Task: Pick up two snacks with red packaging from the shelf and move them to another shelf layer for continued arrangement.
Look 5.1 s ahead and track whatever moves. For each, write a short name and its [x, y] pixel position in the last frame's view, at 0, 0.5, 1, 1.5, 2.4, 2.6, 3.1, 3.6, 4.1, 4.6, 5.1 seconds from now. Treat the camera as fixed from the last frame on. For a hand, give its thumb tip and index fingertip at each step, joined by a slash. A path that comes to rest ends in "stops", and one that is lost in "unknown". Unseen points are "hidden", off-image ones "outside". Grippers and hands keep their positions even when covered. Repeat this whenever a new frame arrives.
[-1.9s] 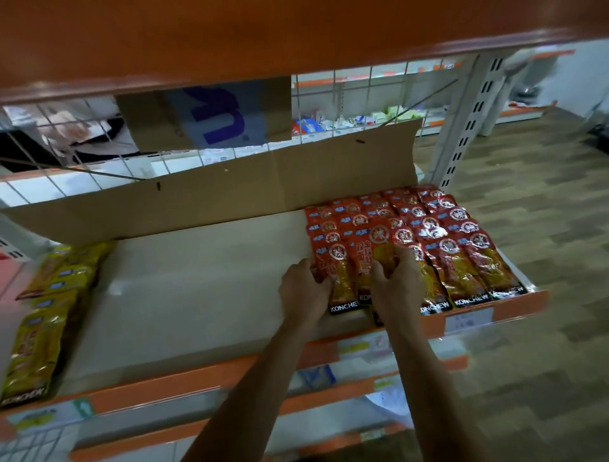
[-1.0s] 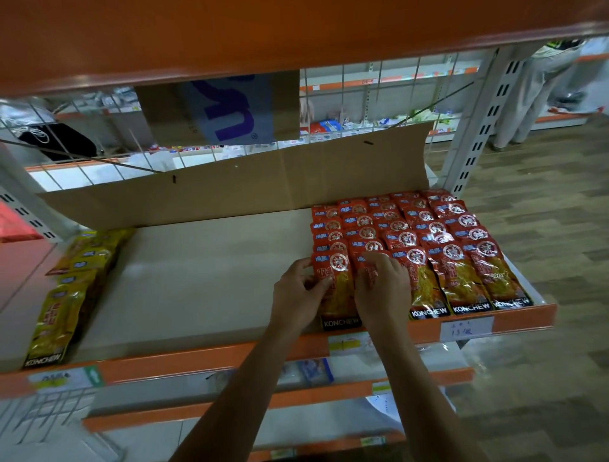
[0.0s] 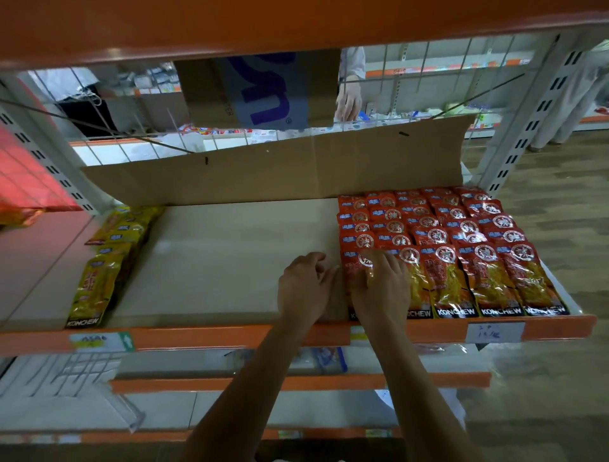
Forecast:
red snack packet: hidden hidden hidden outside outside outside outside outside [56, 300] [148, 341] [247, 284]
red snack packet: hidden hidden hidden outside outside outside outside outside [34, 325] [137, 384] [245, 318]
left hand: [335, 264]/[322, 251] [172, 274]/[164, 259] outside outside outside outside outside [0, 259]/outside [85, 296]/[85, 260] [165, 332]/[169, 298] [256, 280]/[257, 259]
right hand: [359, 272]/[363, 250] [193, 287]/[194, 267] [8, 320]/[11, 306] outside outside outside outside [3, 258]/[25, 256] [90, 303]/[98, 304] [179, 369]/[188, 354] [270, 313]/[271, 295]

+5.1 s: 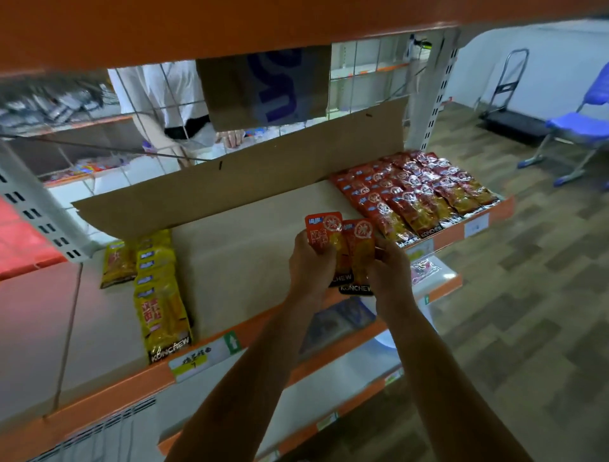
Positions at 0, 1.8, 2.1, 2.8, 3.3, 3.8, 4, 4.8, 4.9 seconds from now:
red snack packet: [327, 244] [336, 186] [333, 183] [326, 176] [326, 176] hidden hidden hidden hidden
red snack packet: [359, 255] hidden [341, 184] [338, 197] [332, 196] stops
left hand: [331, 240]/[317, 228] [333, 177]/[325, 172] [335, 179]/[320, 165] [332, 189]/[321, 186] [331, 189]/[311, 181] [271, 232]/[248, 221] [217, 261]/[200, 248] outside outside

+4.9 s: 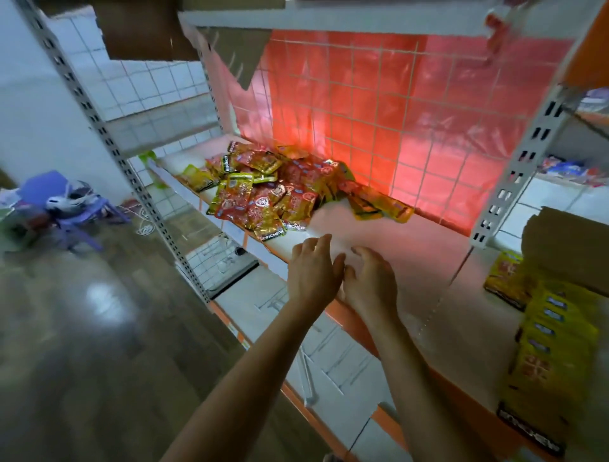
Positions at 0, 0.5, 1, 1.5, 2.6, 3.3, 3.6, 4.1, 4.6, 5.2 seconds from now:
red snack packet: [269, 202] [269, 202] [273, 198] [304, 202] [607, 397] outside outside outside outside outside
red snack packet: [300, 207] [300, 207] [297, 203] [327, 216] outside outside outside outside outside outside
left hand: [341, 252]/[326, 233] [285, 217]/[261, 207] [279, 213]/[273, 196] [304, 208]/[303, 187] outside outside outside outside outside outside
right hand: [347, 262]/[353, 243] [305, 221]/[316, 216] [290, 212]/[314, 199] [316, 223]/[338, 210] outside outside outside outside outside outside

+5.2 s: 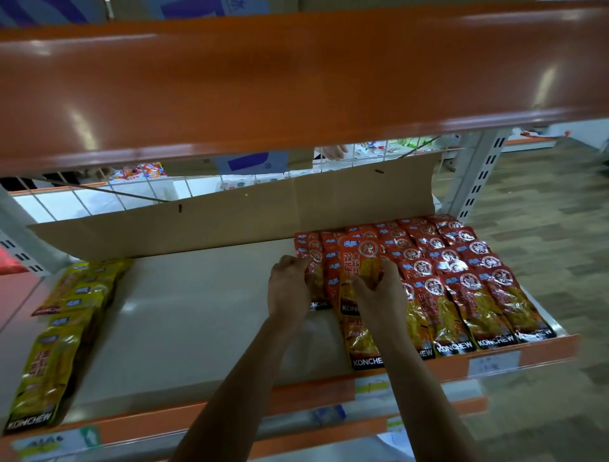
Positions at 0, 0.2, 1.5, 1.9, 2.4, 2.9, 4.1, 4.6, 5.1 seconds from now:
red snack packet: [315, 276] [315, 275] [308, 256] hidden hidden hidden hidden hidden hidden
red snack packet: [359, 273] [357, 272] [315, 288] [307, 292] stops
left hand: [308, 270]/[307, 253] [310, 277]/[308, 256] [306, 273]/[293, 261] [292, 280]/[281, 267] [131, 323]/[126, 310] outside outside outside outside
right hand: [352, 276]/[367, 261] [349, 276]/[362, 267] [333, 287]/[339, 261] [315, 285]/[319, 258] [151, 341]/[154, 306] outside outside outside outside

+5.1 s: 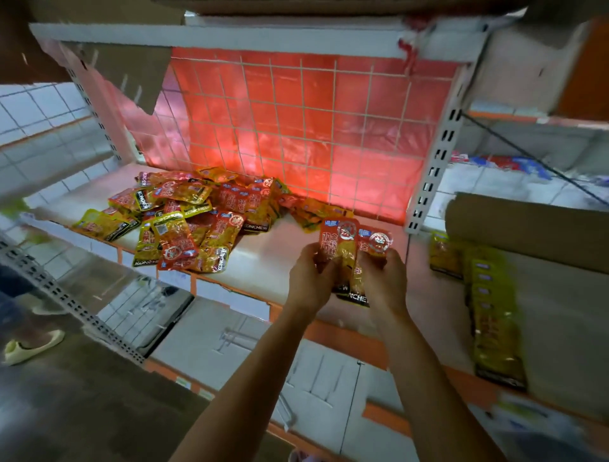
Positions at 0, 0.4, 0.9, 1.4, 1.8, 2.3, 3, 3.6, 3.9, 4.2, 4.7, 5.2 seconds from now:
red snack packet: [338, 252] [409, 275] outside outside outside outside outside outside outside outside hidden hidden
red snack packet: [369, 264] [462, 307] outside outside outside outside outside outside outside outside outside hidden
left hand: [338, 259]/[326, 248] [410, 279]/[397, 268] [602, 310]/[607, 310] outside outside outside outside outside outside outside [598, 335]/[575, 316] [395, 261]/[380, 243]
right hand: [360, 250]/[367, 250] [443, 285]/[447, 282] outside outside outside outside outside outside outside outside outside [405, 276]/[403, 251]

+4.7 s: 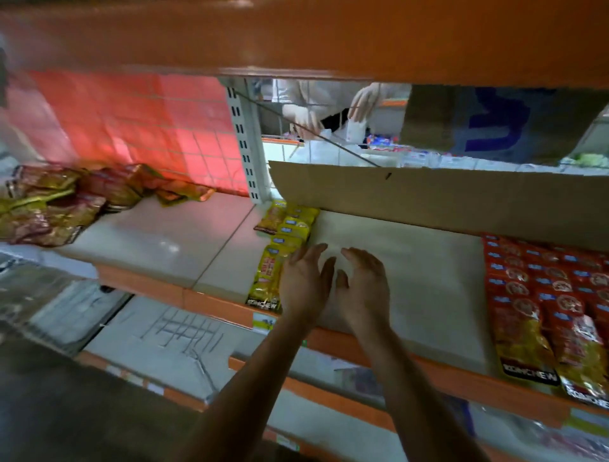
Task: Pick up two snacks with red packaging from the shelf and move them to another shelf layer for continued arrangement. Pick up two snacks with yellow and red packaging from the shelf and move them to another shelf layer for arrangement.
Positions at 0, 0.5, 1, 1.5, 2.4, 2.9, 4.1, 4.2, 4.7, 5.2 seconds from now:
yellow snack packet: [188, 190] [188, 190] [188, 190] [188, 188] [187, 201] [146, 215] [260, 224] [265, 223] [274, 223] [274, 209]
red snack packet: hidden hidden hidden [173, 199] [166, 209] [170, 208] [300, 231] [307, 234] [327, 238] [329, 240]
left hand: [328, 259]/[323, 249] [201, 220]/[196, 207] [162, 203]/[166, 193] [165, 198]/[166, 184] [159, 201]/[176, 203] [133, 212]/[138, 210] [247, 215]/[250, 211] [253, 214]/[258, 210] [265, 214]/[267, 217] [275, 209]/[274, 205]
right hand: [345, 274]/[345, 253] [210, 232]/[214, 212] [182, 208]/[190, 190] [179, 202]/[186, 185] [196, 195]/[196, 194] [169, 205]/[180, 202] [302, 221]/[312, 221] [310, 224]/[319, 224] [330, 228]/[339, 227] [335, 240]/[338, 229]

